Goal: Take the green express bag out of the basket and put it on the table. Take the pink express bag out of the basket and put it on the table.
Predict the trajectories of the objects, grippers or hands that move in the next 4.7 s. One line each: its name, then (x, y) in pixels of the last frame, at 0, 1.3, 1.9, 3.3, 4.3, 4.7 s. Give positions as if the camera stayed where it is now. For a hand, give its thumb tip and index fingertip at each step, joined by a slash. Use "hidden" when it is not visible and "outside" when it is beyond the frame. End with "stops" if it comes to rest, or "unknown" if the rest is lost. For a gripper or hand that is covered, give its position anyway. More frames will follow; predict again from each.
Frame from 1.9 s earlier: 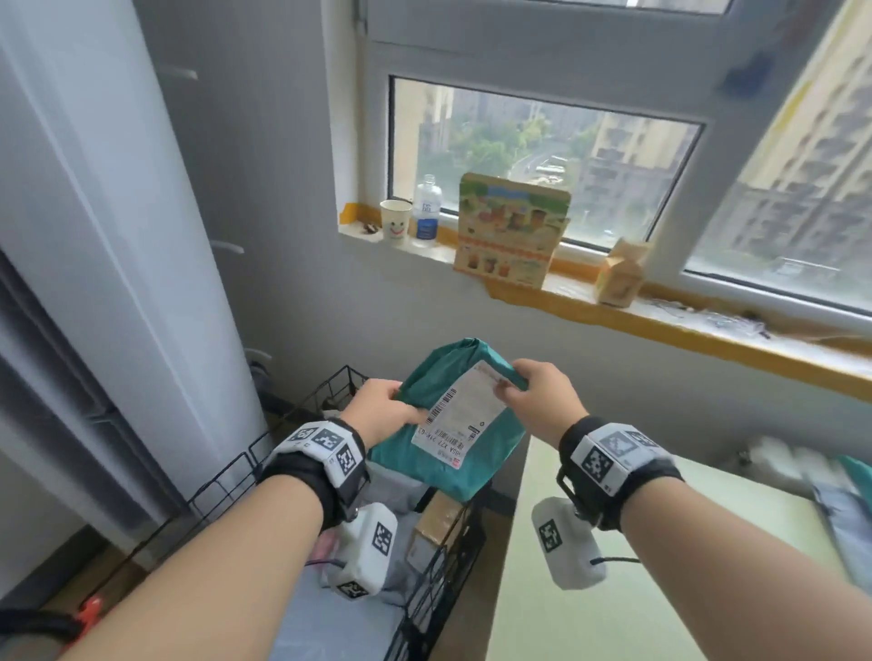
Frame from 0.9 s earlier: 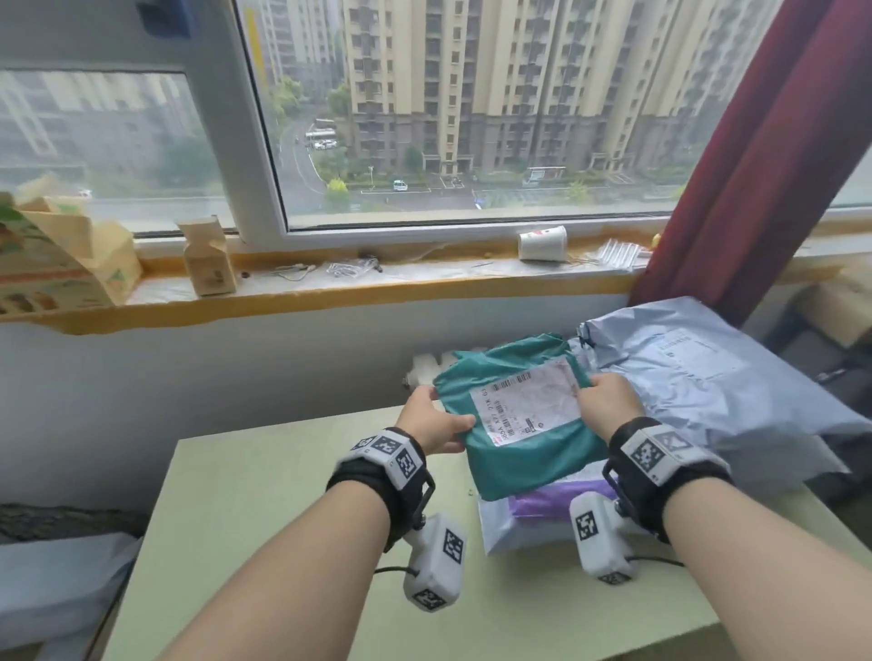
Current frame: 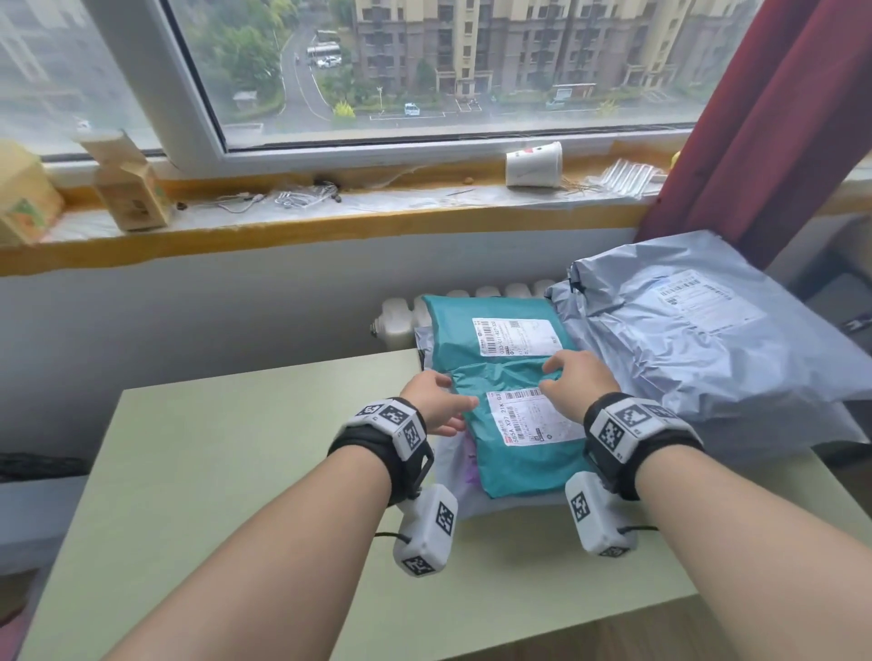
green express bag: (525, 433) (564, 410) stops
left hand: (477, 401)/(451, 381) (117, 435)/(134, 431) outside outside outside outside
right hand: (548, 378)/(543, 366) (270, 358)/(272, 367) outside/(1, 457) outside outside outside

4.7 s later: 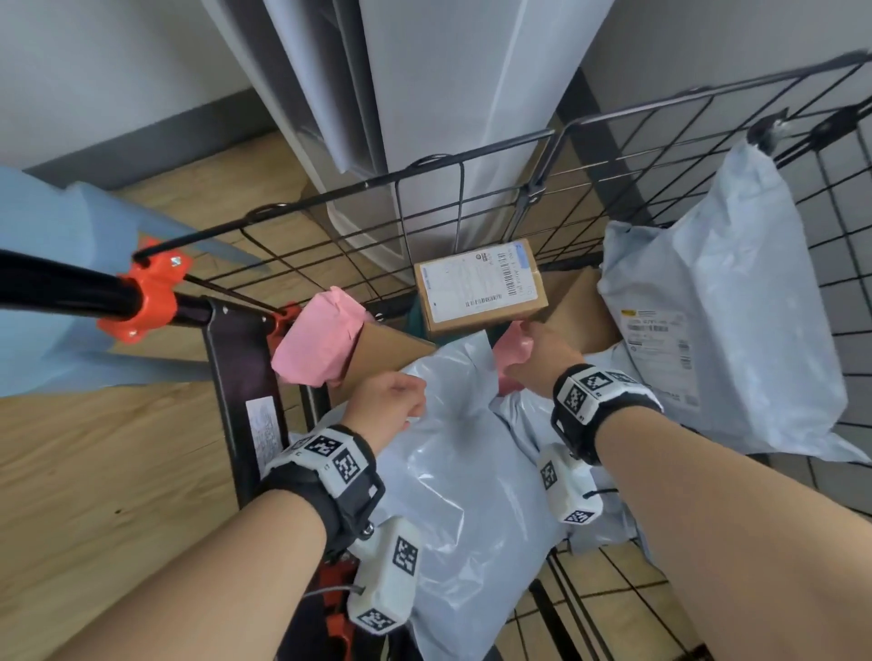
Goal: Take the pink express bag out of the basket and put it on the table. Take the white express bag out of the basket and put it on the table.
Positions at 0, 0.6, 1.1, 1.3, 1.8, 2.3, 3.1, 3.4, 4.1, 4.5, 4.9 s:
pink express bag: (512, 353) (515, 362) (531, 388) (560, 389) outside hidden hidden hidden hidden hidden hidden
left hand: (416, 389)/(426, 386) (413, 398)/(427, 393) (421, 381)/(434, 380) (441, 380)/(449, 379) (540, 338)/(547, 338) unknown
right hand: (504, 372)/(517, 342) (510, 384)/(527, 326) (536, 370)/(539, 384) (580, 367)/(579, 374) outside unknown

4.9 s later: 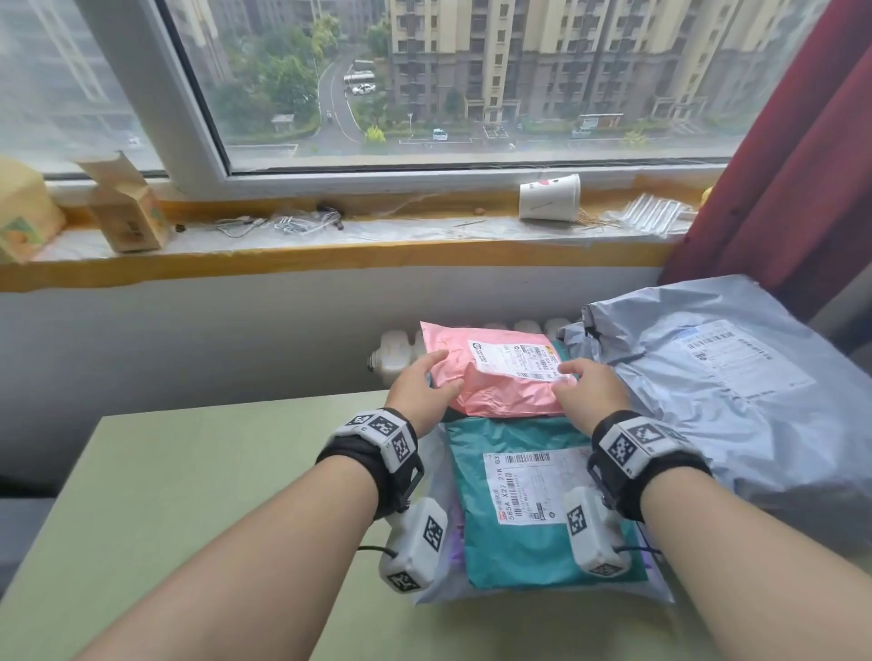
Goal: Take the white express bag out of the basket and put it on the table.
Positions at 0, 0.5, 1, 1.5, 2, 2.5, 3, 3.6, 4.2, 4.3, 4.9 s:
left hand: (459, 382)/(445, 351) (387, 368)/(384, 354) (121, 434)/(135, 419) outside outside outside outside outside outside outside outside
right hand: (562, 383)/(558, 366) (515, 348)/(507, 343) (281, 376)/(277, 378) outside outside outside outside outside outside outside outside

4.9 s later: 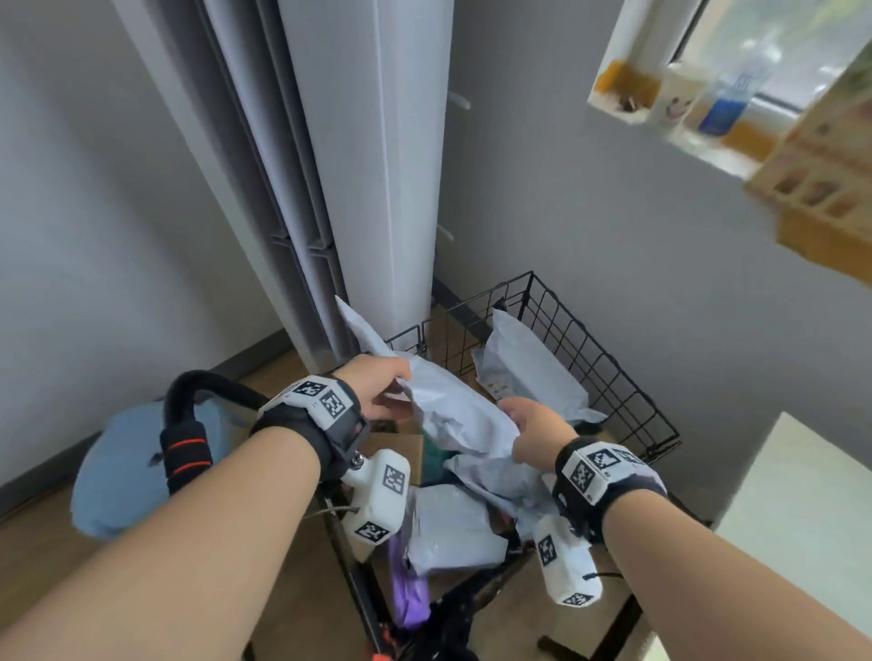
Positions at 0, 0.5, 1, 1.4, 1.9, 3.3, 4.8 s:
large white express bag: (447, 399) (592, 446) outside hidden hidden hidden hidden
left hand: (407, 379)/(410, 376) (548, 388)/(551, 407) outside outside unknown
right hand: (515, 446)/(496, 410) (614, 464)/(600, 450) outside unknown

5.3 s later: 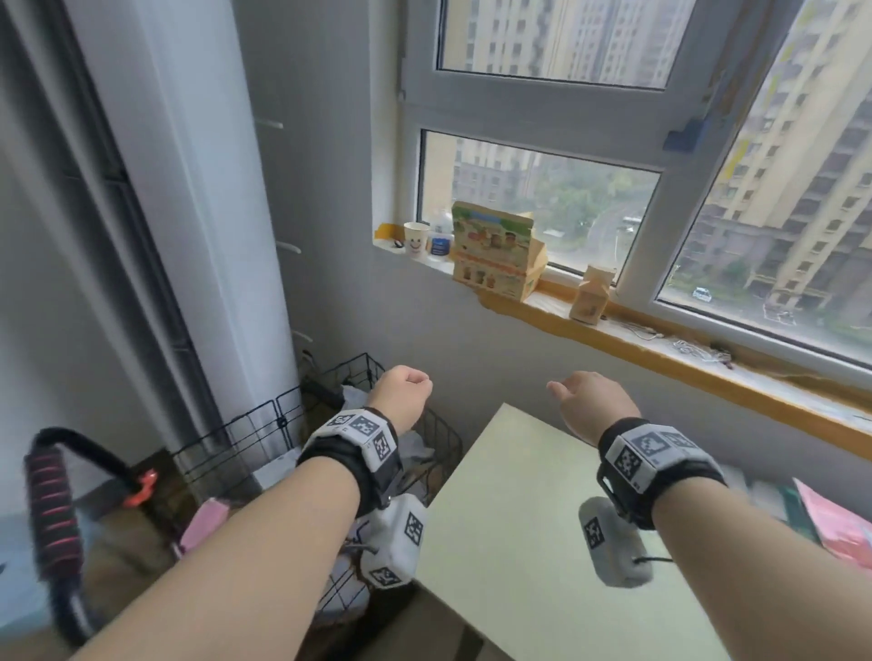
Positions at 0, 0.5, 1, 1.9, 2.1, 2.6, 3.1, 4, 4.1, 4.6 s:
white express bag with red-marked label: (351, 504) (351, 504) (351, 504) (351, 504) (351, 504) (357, 488) (363, 491) (326, 441) (318, 424) (317, 334)
left hand: (427, 382)/(430, 382) (232, 420)/(241, 420) (232, 417)/(239, 418) (268, 474)/(276, 474) (268, 486)/(277, 484) (264, 513)/(270, 515) (259, 518)/(264, 520) (264, 431)/(269, 436) (263, 423)/(269, 427) (292, 340)/(269, 318)
right hand: (553, 380)/(561, 406) (366, 403)/(376, 423) (324, 395)/(333, 406) (327, 455)/(333, 467) (325, 474)/(330, 484) (309, 508)/(311, 509) (318, 526)/(322, 519) (339, 422)/(332, 428) (340, 396)/(333, 403) (374, 290)/(360, 266)

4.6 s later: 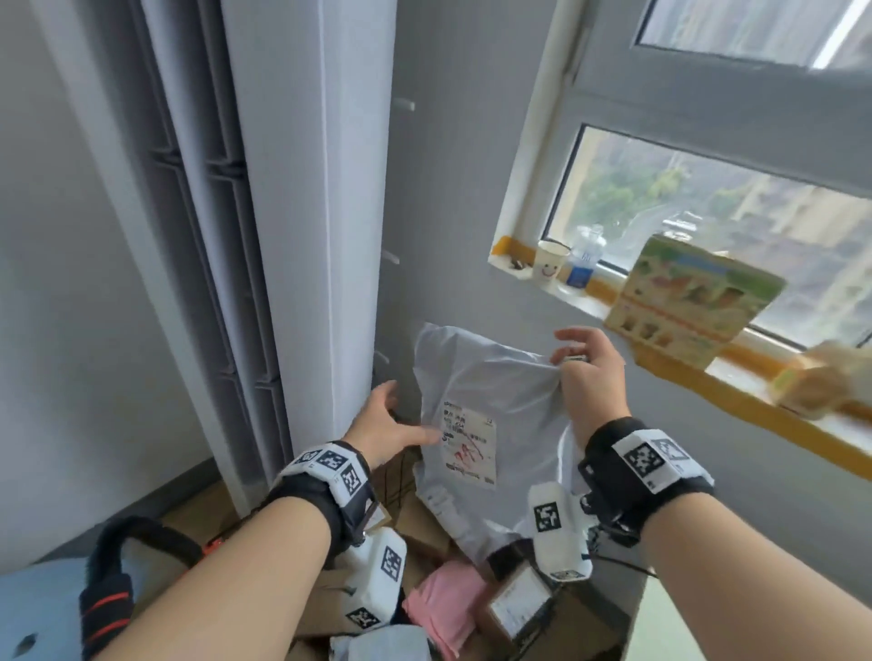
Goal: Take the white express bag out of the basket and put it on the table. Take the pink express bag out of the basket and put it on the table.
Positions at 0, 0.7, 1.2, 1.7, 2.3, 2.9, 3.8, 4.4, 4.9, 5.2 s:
white express bag with red-marked label: (490, 436) (787, 539) outside outside outside outside outside hidden hidden hidden
left hand: (444, 431)/(396, 382) (741, 502)/(709, 478) outside outside outside outside outside/(871, 546) (554, 500)/(520, 478) (398, 502)/(385, 488) (369, 504)/(358, 495)
right hand: (576, 376)/(554, 337) outside outside outside outside outside outside (646, 489)/(644, 476) (505, 493)/(510, 483) (460, 482)/(466, 472)

